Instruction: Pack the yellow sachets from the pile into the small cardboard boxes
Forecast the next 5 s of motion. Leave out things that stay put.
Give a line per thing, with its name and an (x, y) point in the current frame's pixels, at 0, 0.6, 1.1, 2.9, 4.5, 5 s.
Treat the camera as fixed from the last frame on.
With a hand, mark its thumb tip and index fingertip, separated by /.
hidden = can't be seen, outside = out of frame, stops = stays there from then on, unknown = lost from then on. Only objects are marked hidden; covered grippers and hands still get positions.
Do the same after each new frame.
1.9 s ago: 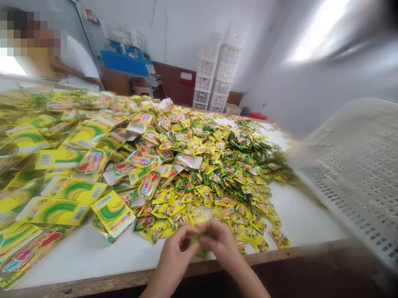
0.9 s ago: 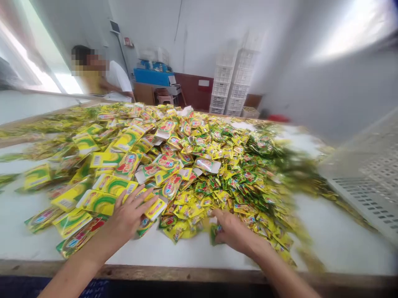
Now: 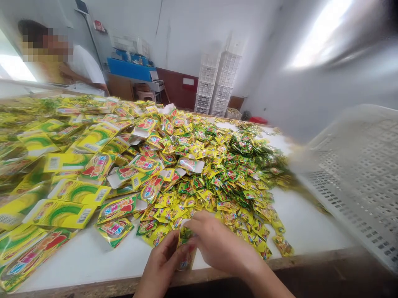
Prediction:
small yellow cardboard box: (118, 209) (118, 209) (118, 209) (118, 209) (104, 226) (128, 234)
bunch of yellow-green sachets: hidden hidden hidden (221, 210) (209, 235) (208, 233)
left hand: (189, 245)/(191, 237) (181, 241)/(184, 231) (182, 235)/(184, 227) (152, 234)/(151, 223) (99, 239)/(99, 222) unknown
right hand: (195, 237)/(189, 235) (193, 232)/(190, 224) (192, 229)/(188, 232) (219, 212)/(220, 204) (210, 243)/(211, 236) (210, 244)/(209, 229)

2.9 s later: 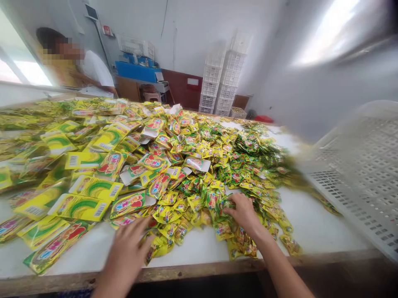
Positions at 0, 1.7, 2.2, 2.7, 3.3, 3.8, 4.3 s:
small yellow cardboard box: (132, 203) (118, 219) (141, 226) (168, 234) (195, 231) (200, 243) (201, 246)
bunch of yellow-green sachets: (228, 207) (216, 231) (215, 229) (210, 225) (202, 220) hidden hidden
left hand: (162, 228)/(161, 217) (114, 230)/(114, 215) unknown
right hand: (226, 209)/(227, 202) (217, 239)/(217, 232) (217, 240)/(216, 225) unknown

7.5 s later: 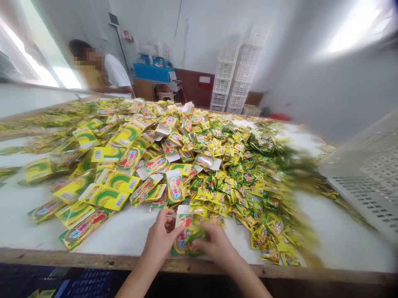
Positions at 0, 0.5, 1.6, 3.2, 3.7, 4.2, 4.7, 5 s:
small yellow cardboard box: (182, 232) (193, 236) (193, 245) (193, 237) hidden hidden hidden hidden
small yellow cardboard box: (175, 186) (175, 186) (175, 186) (175, 186) (175, 186) (175, 186) (179, 199) (189, 225)
bunch of yellow-green sachets: (198, 236) (206, 216) hidden hidden hidden hidden hidden hidden
bunch of yellow-green sachets: hidden hidden hidden hidden (244, 196) (229, 226) (238, 216) (230, 226)
left hand: (182, 223)/(176, 213) (192, 232)/(190, 216) (192, 235)/(199, 227) (189, 237)/(193, 220) unknown
right hand: (196, 241)/(194, 234) (205, 219)/(202, 212) (203, 235)/(205, 234) (242, 185)/(248, 187) (242, 200)/(240, 193) (229, 222)/(233, 217) (239, 217)/(238, 214) (230, 229)/(229, 220)

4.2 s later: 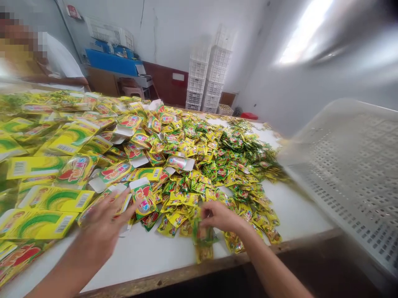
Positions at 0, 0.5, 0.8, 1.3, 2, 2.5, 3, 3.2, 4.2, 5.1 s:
small yellow cardboard box: (144, 199) (144, 211) (159, 237) (162, 235) (155, 243) (165, 257) (165, 243) (169, 245) (162, 258) (162, 254)
bunch of yellow-green sachets: (203, 228) (211, 217) (204, 228) (190, 227) (178, 211) (179, 217) (178, 224) (175, 228) (165, 236) hidden
left hand: (120, 218)/(143, 203) (146, 218)/(146, 198) (167, 244)/(158, 222) (149, 230)/(154, 212) (148, 246)/(148, 232) (168, 270)/(163, 262) (167, 244)/(164, 225) (172, 246)/(167, 231) (170, 247)/(171, 231) (171, 253)/(173, 240)
right hand: (203, 224)/(207, 218) (212, 218)/(211, 215) (205, 232)/(203, 222) (190, 225)/(193, 228) (181, 216)/(178, 210) (181, 216)/(181, 210) (181, 226)/(181, 233) (181, 232)/(184, 239) (169, 240)/(173, 239) (160, 259)/(163, 254)

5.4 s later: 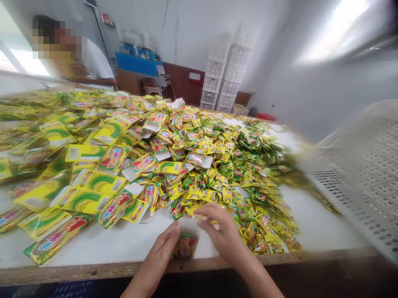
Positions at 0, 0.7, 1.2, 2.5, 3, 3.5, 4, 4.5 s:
small yellow cardboard box: (118, 207) (118, 207) (118, 207) (118, 207) (123, 208) (189, 226) (180, 247) (179, 249)
bunch of yellow-green sachets: hidden hidden hidden (232, 218) (224, 216) (195, 217) (182, 228) (183, 232)
left hand: (183, 230)/(190, 221) (185, 225)/(184, 214) (185, 240)/(192, 231) (94, 221)/(104, 208) (133, 210)/(124, 194) (194, 226)/(186, 209) (188, 239)/(189, 230) (184, 239)/(187, 234)
right hand: (195, 226)/(191, 218) (188, 224)/(188, 219) (198, 237)/(191, 227) (228, 216)/(234, 217) (220, 214)/(222, 212) (198, 217)/(197, 221) (191, 230)/(190, 232) (190, 237)/(181, 230)

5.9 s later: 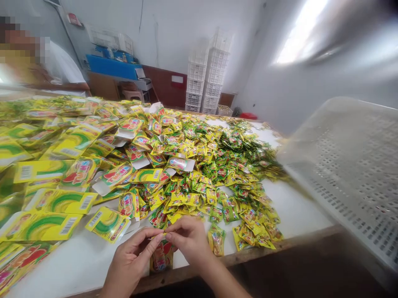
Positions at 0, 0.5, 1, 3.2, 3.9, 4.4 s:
small yellow cardboard box: (108, 224) (108, 224) (108, 224) (108, 224) (163, 254) (160, 263)
bunch of yellow-green sachets: hidden hidden hidden (215, 242) (171, 231) (163, 243)
left hand: (162, 238)/(163, 233) (158, 251)/(160, 240) (154, 269)/(163, 253) (58, 259)/(76, 233) (163, 245)/(168, 232) (163, 254)/(169, 244)
right hand: (165, 235)/(165, 233) (165, 244)/(167, 239) (171, 262)/(165, 255) (220, 244)/(216, 236) (174, 232)/(168, 229) (173, 239)/(166, 235)

